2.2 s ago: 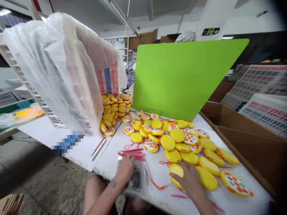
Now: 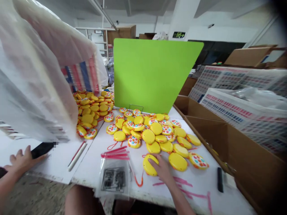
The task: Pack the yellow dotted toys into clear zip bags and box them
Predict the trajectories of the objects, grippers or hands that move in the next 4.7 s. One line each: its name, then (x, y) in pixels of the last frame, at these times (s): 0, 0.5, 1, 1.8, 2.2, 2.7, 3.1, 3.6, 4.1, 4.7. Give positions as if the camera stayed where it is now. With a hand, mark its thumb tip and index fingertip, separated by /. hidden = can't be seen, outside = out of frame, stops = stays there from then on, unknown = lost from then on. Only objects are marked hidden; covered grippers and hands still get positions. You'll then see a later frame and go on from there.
yellow dotted toy: (151, 165) (148, 160) (146, 144) (125, 169) (124, 165) (126, 179) (128, 177) (130, 177) stops
clear printed plastic bag: (114, 178) (114, 178) (120, 176) (123, 184) (122, 181) (123, 181) (125, 178) (126, 179) (126, 180) (128, 181)
left hand: (45, 145)/(30, 145) (119, 167)/(118, 163) (122, 167)/(123, 166) (124, 166)/(126, 164) (125, 165)/(125, 165) (119, 161)/(116, 153) (121, 160)/(119, 164) (121, 163)/(122, 165) (121, 162)/(122, 161) (123, 160)/(126, 155)
right hand: (150, 159)/(150, 156) (149, 155)/(148, 150) (151, 142)/(153, 135) (124, 156)/(121, 154) (134, 159)/(131, 155) (136, 155)/(135, 148) (137, 155)/(135, 149) (129, 155)/(131, 158) (128, 164)/(127, 167) (130, 163)/(125, 171)

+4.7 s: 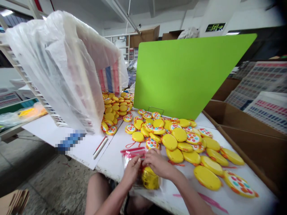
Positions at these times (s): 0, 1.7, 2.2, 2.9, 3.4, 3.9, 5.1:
yellow dotted toy: (150, 178) (146, 182) (147, 182) (148, 179) (152, 177) (269, 155) hidden
yellow dotted toy: (207, 178) (207, 178) (207, 178) (207, 178) (207, 178) (207, 178) (162, 162)
clear printed plastic bag: (150, 177) (146, 181) (146, 181) (145, 179) (148, 177) (271, 157) hidden
pink peel-off strip: (141, 156) (208, 192) hidden hidden hidden hidden hidden
left hand: (142, 158)/(145, 154) (140, 161)/(140, 163) (139, 162)/(140, 162) (135, 163)/(136, 166) (136, 160)/(136, 154) (141, 170)/(145, 167) (140, 167)/(142, 156)

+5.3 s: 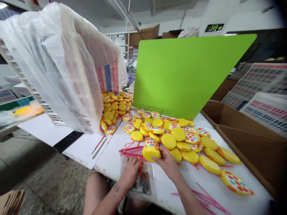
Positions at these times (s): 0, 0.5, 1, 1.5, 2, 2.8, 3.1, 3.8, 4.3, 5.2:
yellow dotted toy: (152, 153) (144, 148) (142, 153) (140, 162) (141, 167) (141, 177) (143, 177) (143, 179) (139, 176) (144, 178)
pink peel-off strip: hidden hidden hidden hidden hidden (143, 156) (144, 157) (139, 155) (181, 173) (188, 177)
left hand: (140, 166)/(142, 166) (143, 169)/(146, 168) (141, 165)/(141, 165) (140, 164)/(140, 164) (141, 166)/(141, 165) (136, 158)/(135, 158) (139, 157)/(136, 159) (142, 162)/(147, 155) (136, 159)/(135, 163) (134, 160)/(134, 159)
right hand: (153, 156)/(155, 149) (146, 150)/(147, 143) (143, 151)/(143, 144) (149, 150)/(147, 151) (148, 156)/(144, 149) (153, 153)/(153, 145) (151, 154)/(150, 146) (148, 153)/(144, 148) (202, 179)/(195, 171) (159, 165)/(158, 164)

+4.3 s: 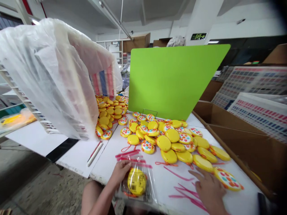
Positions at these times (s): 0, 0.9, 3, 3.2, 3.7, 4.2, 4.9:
yellow dotted toy: (227, 179) (227, 179) (202, 161) (166, 160) (151, 161) (141, 170) (140, 189)
left hand: (133, 163)/(133, 168) (131, 164)/(131, 164) (140, 170)/(138, 158) (139, 170)/(134, 154) (139, 170)/(140, 168) (138, 169)/(139, 168) (138, 165)/(139, 169)
right hand: (197, 179)/(191, 172) (155, 168)/(154, 167) (200, 164)/(204, 155) (166, 165)/(163, 154) (153, 166)/(150, 153) (138, 159)/(135, 159) (148, 159)/(147, 151)

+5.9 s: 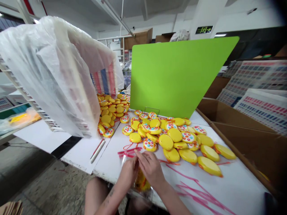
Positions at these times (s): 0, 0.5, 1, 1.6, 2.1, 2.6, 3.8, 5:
yellow dotted toy: (142, 181) (143, 182) (142, 182) (143, 180) (143, 180) (265, 156) hidden hidden
yellow dotted toy: (171, 155) (171, 155) (171, 155) (171, 155) (171, 155) (171, 155) (159, 158) (142, 166)
clear printed plastic bag: (142, 181) (144, 182) (143, 182) (142, 181) (142, 180) (265, 156) hidden hidden
clear printed plastic bag: hidden hidden hidden hidden hidden (142, 188) (139, 181) (142, 187)
pink peel-off strip: (136, 156) (180, 166) hidden hidden hidden hidden hidden hidden
left hand: (139, 163)/(144, 161) (135, 161)/(136, 163) (136, 162)/(135, 165) (133, 163)/(135, 163) (133, 162)/(131, 169) (145, 183)/(146, 167) (140, 169)/(144, 167) (142, 169)/(143, 168)
right hand: (140, 160)/(134, 150) (187, 168)/(185, 168) (173, 166)/(170, 163) (155, 166)/(153, 162) (153, 163)/(151, 157) (234, 167)/(247, 159) (160, 162)/(163, 153) (146, 158)/(144, 157)

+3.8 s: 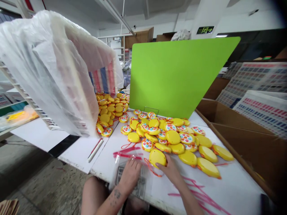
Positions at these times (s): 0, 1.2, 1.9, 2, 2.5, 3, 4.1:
yellow dotted toy: (157, 158) (141, 166) (142, 168) (143, 172) (142, 182) (144, 187) (146, 186)
clear printed plastic bag: (137, 180) (139, 187) (142, 185) (142, 185) (142, 181) (144, 186) (145, 186)
pink peel-off strip: hidden hidden hidden hidden (144, 160) (140, 160) (172, 170)
left hand: (138, 169)/(142, 167) (140, 169)/(141, 168) (141, 173)/(141, 170) (141, 170)/(142, 169) (136, 163)/(136, 158) (143, 168)/(148, 166) (137, 166)/(138, 166)
right hand: (158, 163)/(161, 153) (144, 158)/(142, 157) (150, 164)/(148, 157) (151, 164)/(149, 155) (155, 160)/(155, 152) (145, 163)/(139, 153) (175, 164)/(174, 163)

